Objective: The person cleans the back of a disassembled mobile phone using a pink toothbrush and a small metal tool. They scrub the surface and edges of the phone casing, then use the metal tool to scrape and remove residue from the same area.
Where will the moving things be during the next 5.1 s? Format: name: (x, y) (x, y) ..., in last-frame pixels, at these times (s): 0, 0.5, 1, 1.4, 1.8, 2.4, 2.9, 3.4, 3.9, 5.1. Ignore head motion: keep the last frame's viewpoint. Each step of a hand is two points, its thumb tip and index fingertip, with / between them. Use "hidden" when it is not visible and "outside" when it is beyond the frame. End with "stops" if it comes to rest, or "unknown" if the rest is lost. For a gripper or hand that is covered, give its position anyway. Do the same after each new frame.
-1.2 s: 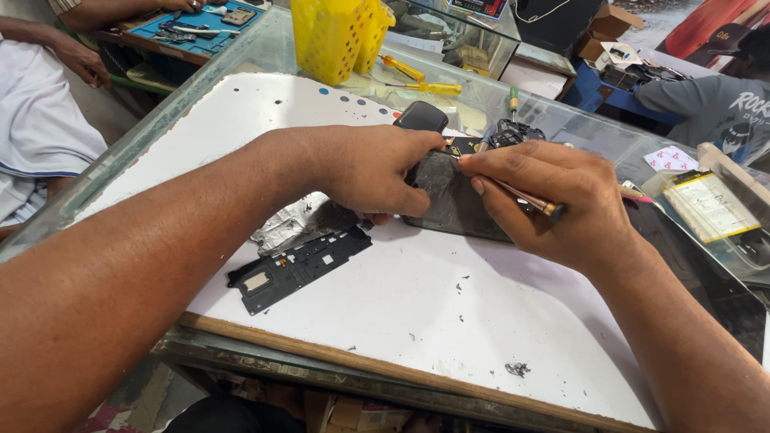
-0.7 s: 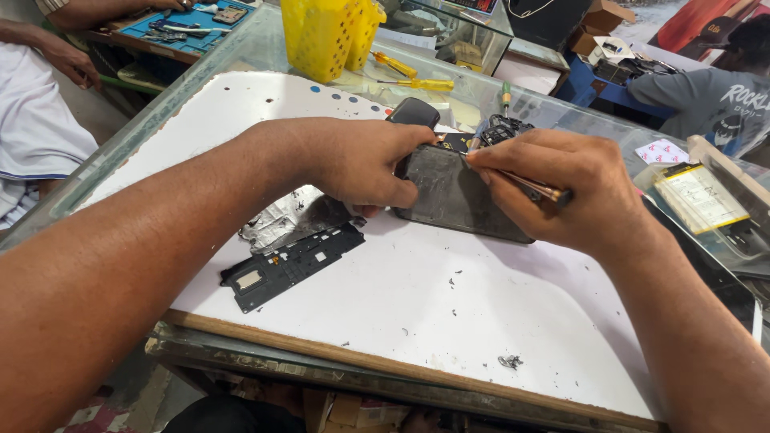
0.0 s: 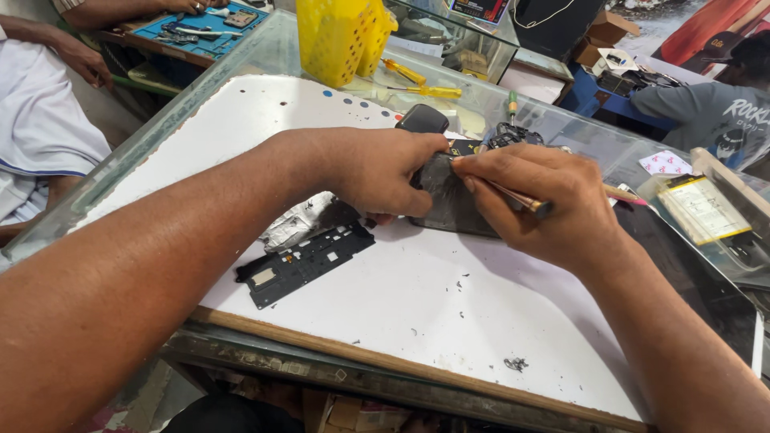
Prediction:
dark gray phone casing: (467, 196) (463, 178) (459, 179) (462, 166) (481, 190) (477, 197) (480, 192) (496, 179) (485, 192) (470, 176)
copper-colored precision screwdriver: (502, 186) (528, 178) (564, 164) (530, 192) (521, 176) (500, 194) (513, 189) (492, 207) (498, 210) (550, 193)
left hand: (422, 208)/(428, 181) (422, 199)/(422, 171) (412, 195)/(405, 162) (419, 183)/(413, 147) (425, 219)/(438, 172) (433, 227)/(450, 177) (432, 225)/(449, 178) (454, 158)/(437, 184) (442, 163)/(421, 179) (435, 156)/(412, 163)
right hand: (475, 186)/(465, 168) (488, 176)/(479, 161) (541, 164)/(533, 154) (500, 199)/(488, 192) (479, 177)/(466, 163) (470, 190)/(462, 178) (480, 187)/(467, 179) (461, 203)/(464, 188) (464, 209)/(467, 203) (514, 200)/(513, 196)

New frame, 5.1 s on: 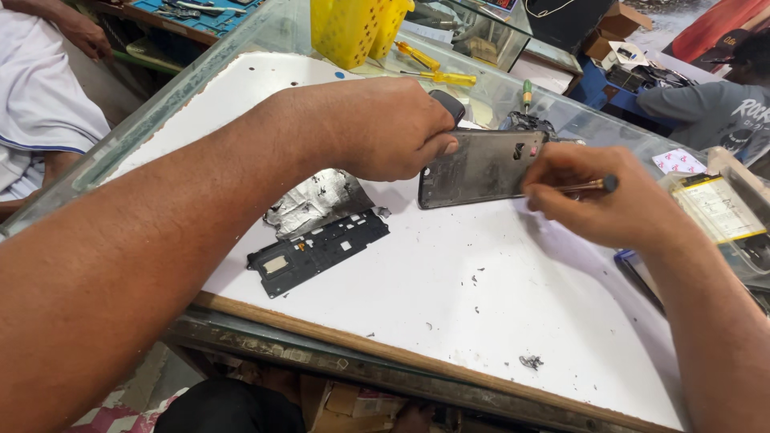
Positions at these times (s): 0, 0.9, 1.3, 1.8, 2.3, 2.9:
dark gray phone casing: (484, 167) (483, 173) (482, 159) (490, 182) (470, 185) (489, 218)
copper-colored precision screwdriver: (565, 188) (536, 194) (570, 167) (528, 178) (575, 164) (546, 200)
left hand: (448, 145)/(423, 151) (448, 149)/(419, 155) (442, 144)/(410, 151) (456, 163)/(434, 165) (438, 169)/(406, 173) (441, 189)/(422, 170)
right hand: (527, 194)/(526, 190) (499, 203)/(500, 203) (546, 160)/(547, 153) (497, 171)/(494, 156) (539, 158)/(537, 150) (502, 212)/(498, 211)

